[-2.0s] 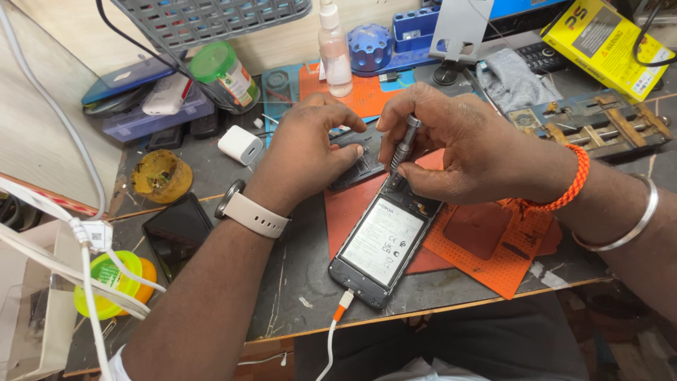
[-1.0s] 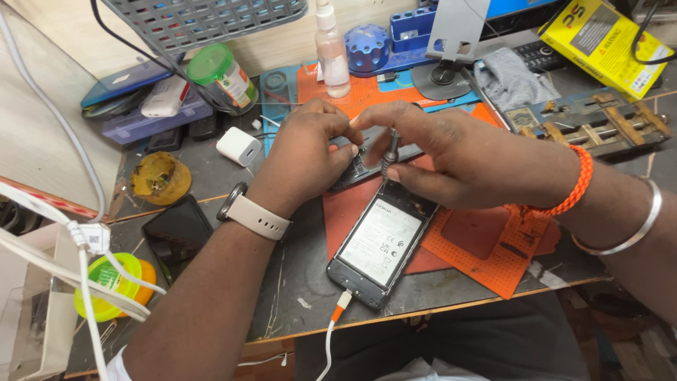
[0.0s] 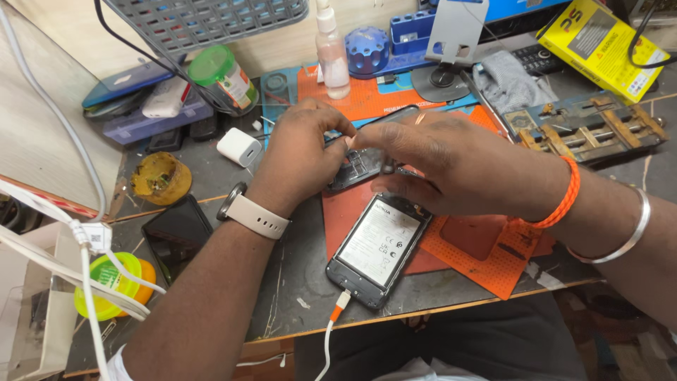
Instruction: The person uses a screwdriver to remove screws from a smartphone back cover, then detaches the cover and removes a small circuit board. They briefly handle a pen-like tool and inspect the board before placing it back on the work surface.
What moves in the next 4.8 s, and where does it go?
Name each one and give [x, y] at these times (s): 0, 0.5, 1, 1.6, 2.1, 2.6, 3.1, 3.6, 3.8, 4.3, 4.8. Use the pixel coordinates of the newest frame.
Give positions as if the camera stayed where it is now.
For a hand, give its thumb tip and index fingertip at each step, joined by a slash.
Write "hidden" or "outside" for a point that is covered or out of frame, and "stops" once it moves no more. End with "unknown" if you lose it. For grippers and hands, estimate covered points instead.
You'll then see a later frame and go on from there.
grey metal precision screwdriver: [388, 166] [389, 162] [394, 124] [395, 121] [394, 123] [404, 112] [401, 107] [399, 110] [399, 110] [427, 132] [420, 144]
left hand: [344, 143]/[348, 136] [345, 144]/[347, 133] [344, 144]/[349, 135] [358, 154]/[356, 139] [359, 154]/[356, 140] [356, 152]/[356, 139] [358, 147]/[351, 135] [359, 148]/[352, 134] [360, 148]/[354, 133] [357, 155]/[355, 122] [356, 150]/[354, 122]
right hand: [376, 193]/[352, 145] [392, 190]/[350, 142] [392, 134]/[392, 113] [399, 129]/[395, 110] [397, 132]/[395, 114] [406, 119]/[406, 93] [402, 118]/[404, 91] [399, 125]/[404, 96] [400, 125]/[404, 97] [426, 144]/[417, 118] [425, 158]/[413, 142]

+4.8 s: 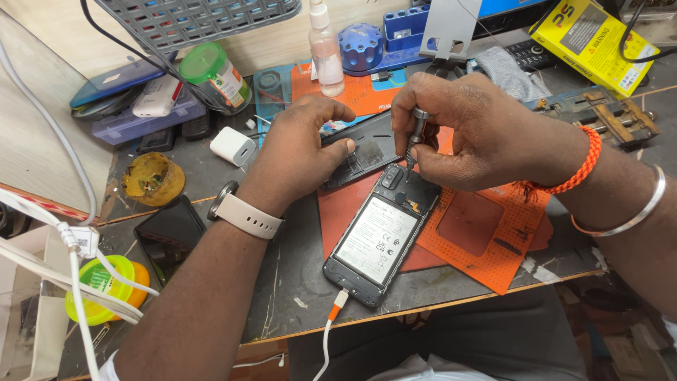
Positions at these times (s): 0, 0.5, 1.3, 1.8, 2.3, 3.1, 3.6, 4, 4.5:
grey metal precision screwdriver: [416, 138] [414, 139] [416, 137] [412, 144] [411, 141] [383, 118] [383, 120] [386, 123] [391, 111]
left hand: [351, 146]/[348, 117] [350, 143]/[347, 116] [342, 150]/[346, 141] [341, 150]/[347, 141] [336, 134]/[341, 127] [336, 127]/[336, 120] [337, 128]/[338, 122] [338, 130]/[338, 125] [353, 144]/[349, 133]
right hand: [421, 152]/[408, 136] [415, 159]/[403, 134] [413, 170]/[396, 128] [399, 175]/[370, 134] [400, 172]/[373, 120] [386, 126]/[385, 110] [386, 130]/[383, 113] [386, 133]/[383, 115] [402, 117]/[395, 101]

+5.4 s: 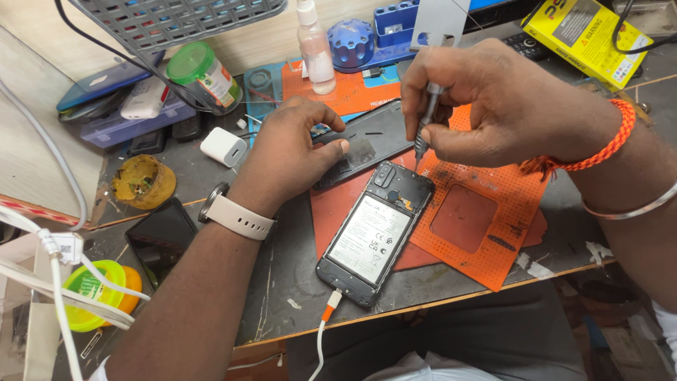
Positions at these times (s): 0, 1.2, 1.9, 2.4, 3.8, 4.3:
grey metal precision screwdriver: [426, 122] [413, 139] [417, 134] [416, 136] [430, 106] [426, 110]
left hand: [345, 147]/[336, 129] [336, 142]/[333, 128] [328, 148]/[335, 138] [331, 142]/[334, 141] [371, 153]/[367, 101] [371, 151]/[370, 103]
right hand: [432, 132]/[416, 114] [413, 172]/[371, 130] [417, 160]/[407, 129] [405, 167]/[378, 131] [421, 126]/[426, 84] [420, 129]/[423, 90]

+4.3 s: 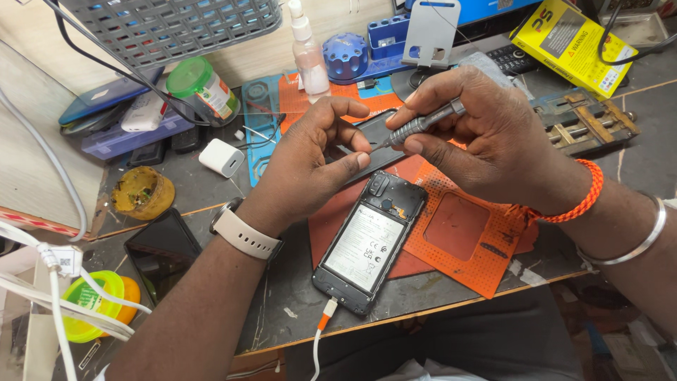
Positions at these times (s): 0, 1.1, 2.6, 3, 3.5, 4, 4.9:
grey metal precision screwdriver: [419, 124] [432, 117] [413, 200] [416, 193] [429, 142] [429, 120] [439, 110]
opened black smartphone with white battery label: [367, 244] [367, 244] [367, 244] [367, 244] [367, 244] [374, 242] [388, 225]
left hand: [367, 162]/[366, 116] [361, 171]/[359, 117] [321, 151]/[317, 139] [311, 158]/[309, 151] [337, 173]/[311, 166] [325, 296]/[306, 249] [397, 268]/[369, 184]
right hand: [413, 141]/[416, 104] [417, 135]/[422, 81] [424, 223]/[382, 187] [425, 220]/[389, 180] [417, 173]/[414, 120] [413, 146]/[416, 96] [419, 127]/[425, 86]

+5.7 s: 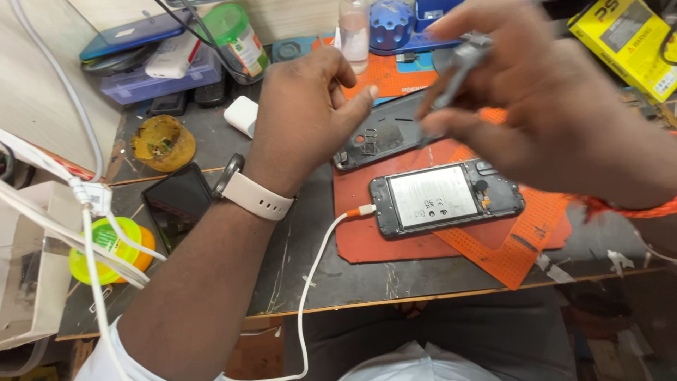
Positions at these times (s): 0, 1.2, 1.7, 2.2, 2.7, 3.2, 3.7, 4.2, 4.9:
grey metal precision screwdriver: [453, 80] [393, 132] [376, 143] [375, 143] [373, 142] [373, 140] [380, 137] [387, 137] [407, 113]
left hand: [370, 93]/[347, 87] [365, 91]/[344, 87] [355, 87]/[342, 83] [360, 89]/[340, 85] [361, 93]/[342, 92] [355, 98]/[342, 94] [359, 99]/[345, 94] [354, 96]/[343, 99] [373, 192]/[368, 171]
right hand: [441, 127]/[450, 40] [389, 158]/[371, 78] [373, 169]/[355, 99] [379, 152]/[344, 103] [377, 160]/[337, 97] [373, 161]/[337, 97] [374, 162]/[348, 91] [378, 165]/[359, 87] [394, 145]/[396, 56]

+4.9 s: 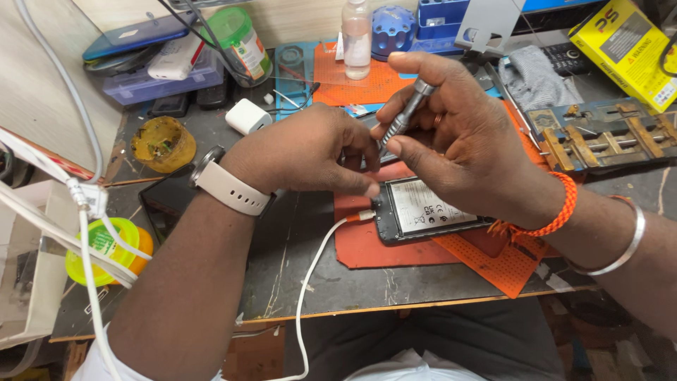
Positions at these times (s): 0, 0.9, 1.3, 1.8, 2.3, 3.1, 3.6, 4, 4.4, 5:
grey metal precision screwdriver: [403, 116] [385, 156] [379, 182] [380, 174] [378, 175] [380, 178] [379, 168] [397, 138] [386, 156] [390, 152]
left hand: [369, 194]/[364, 173] [349, 207]/[337, 187] [352, 207]/[338, 173] [346, 195]/[334, 176] [349, 187]/[342, 169] [354, 185]/[349, 167] [353, 185]/[344, 166] [349, 189]/[349, 169] [358, 184]/[358, 163] [362, 203]/[362, 182]
right hand: [391, 148]/[392, 61] [388, 184]/[355, 118] [383, 201]/[351, 149] [391, 191]/[355, 134] [390, 189]/[348, 131] [385, 203]/[358, 133] [385, 196]/[356, 119] [396, 168]/[381, 85] [390, 183]/[362, 112] [395, 178]/[372, 110]

